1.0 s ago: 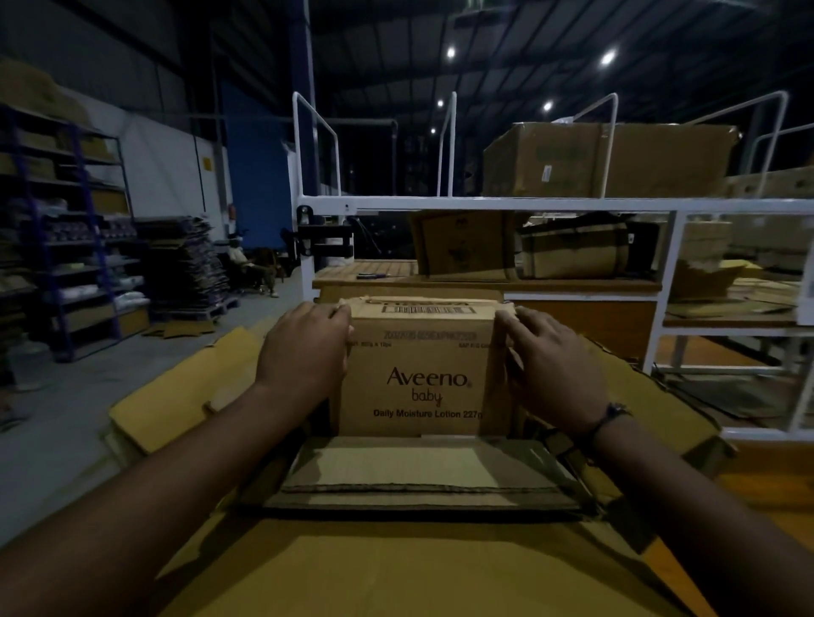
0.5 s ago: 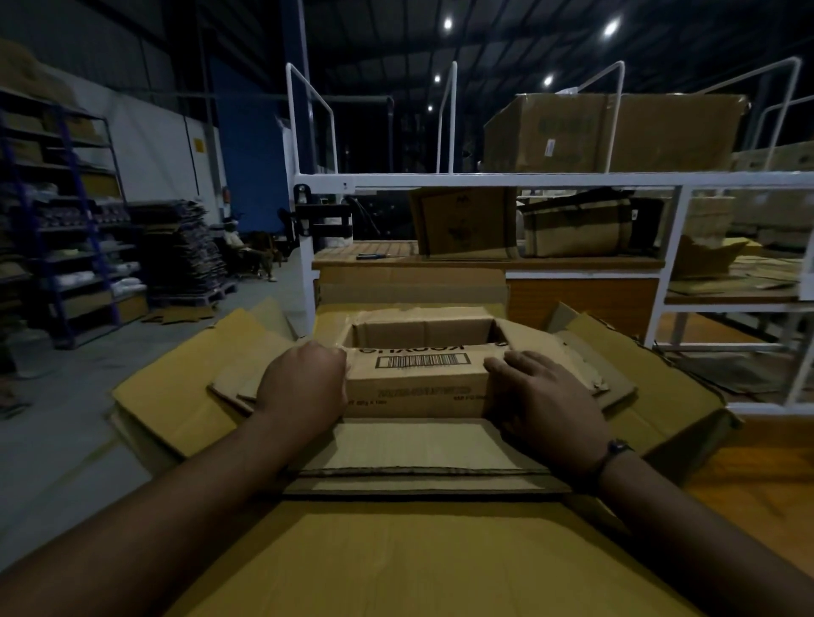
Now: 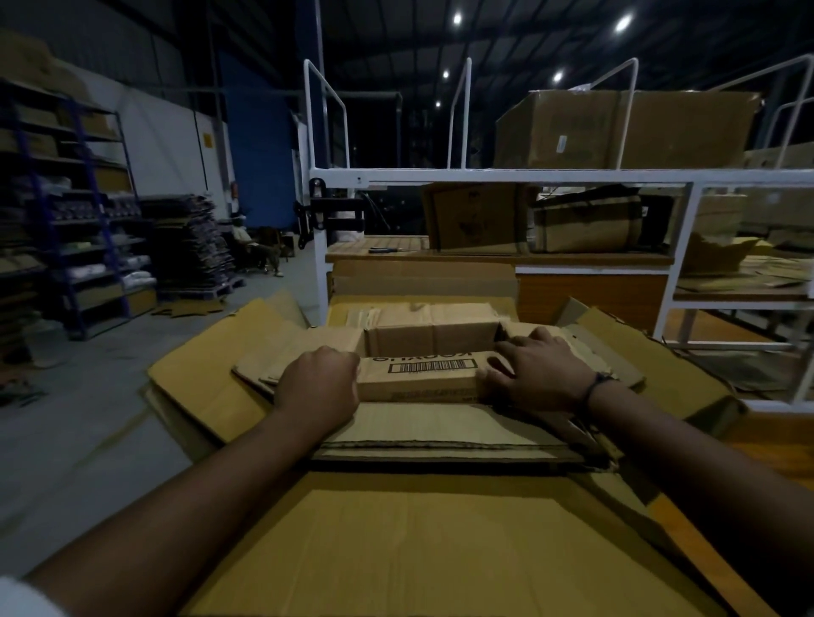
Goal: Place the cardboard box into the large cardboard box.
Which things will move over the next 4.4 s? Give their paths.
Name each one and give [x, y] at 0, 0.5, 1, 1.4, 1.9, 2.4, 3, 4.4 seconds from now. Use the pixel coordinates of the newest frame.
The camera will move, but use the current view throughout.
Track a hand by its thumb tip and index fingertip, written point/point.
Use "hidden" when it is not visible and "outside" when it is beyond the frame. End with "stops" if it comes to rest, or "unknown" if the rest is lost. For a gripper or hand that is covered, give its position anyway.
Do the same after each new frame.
small Aveeno cardboard box: [426, 364] [428, 365] [433, 377] [437, 381] [434, 378] [442, 372] [436, 386] [448, 382]
left hand: [356, 364]/[350, 373] [319, 323]/[332, 355] [395, 379]/[364, 348] [407, 394]/[371, 360] [411, 396]/[356, 390] [429, 335]/[422, 329] [429, 369]/[423, 327] [418, 370]/[413, 328]
right hand: [481, 370]/[491, 355] [511, 285]/[496, 321] [469, 380]/[498, 355] [470, 394]/[499, 382] [459, 388]/[482, 398] [437, 332]/[444, 318] [428, 368]/[432, 328] [465, 368]/[488, 356]

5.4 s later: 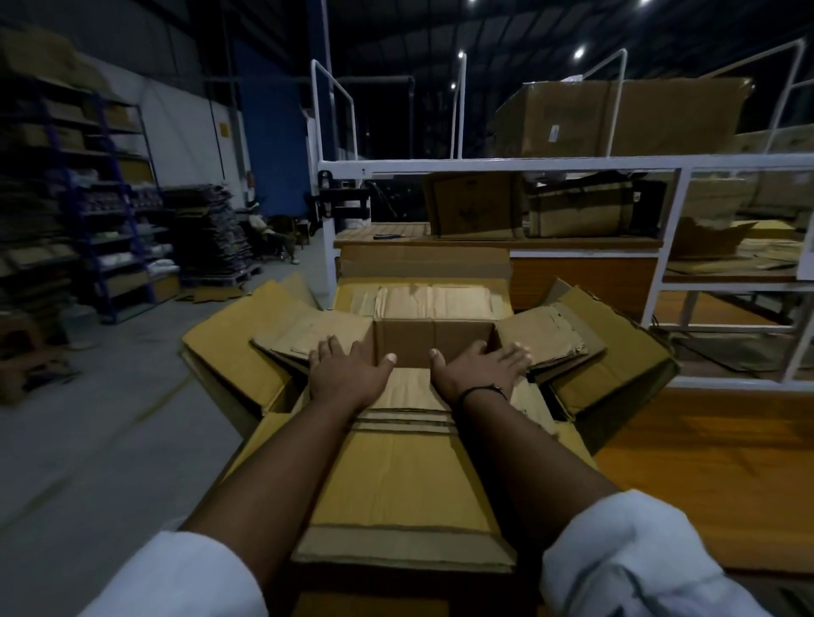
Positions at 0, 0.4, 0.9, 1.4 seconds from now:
left hand: [391, 351]/[353, 340] [393, 355]/[351, 339] [384, 368]/[365, 348] [373, 394]/[349, 370]
right hand: [434, 351]/[485, 340] [429, 363]/[470, 353] [410, 420]/[419, 364] [414, 418]/[428, 385]

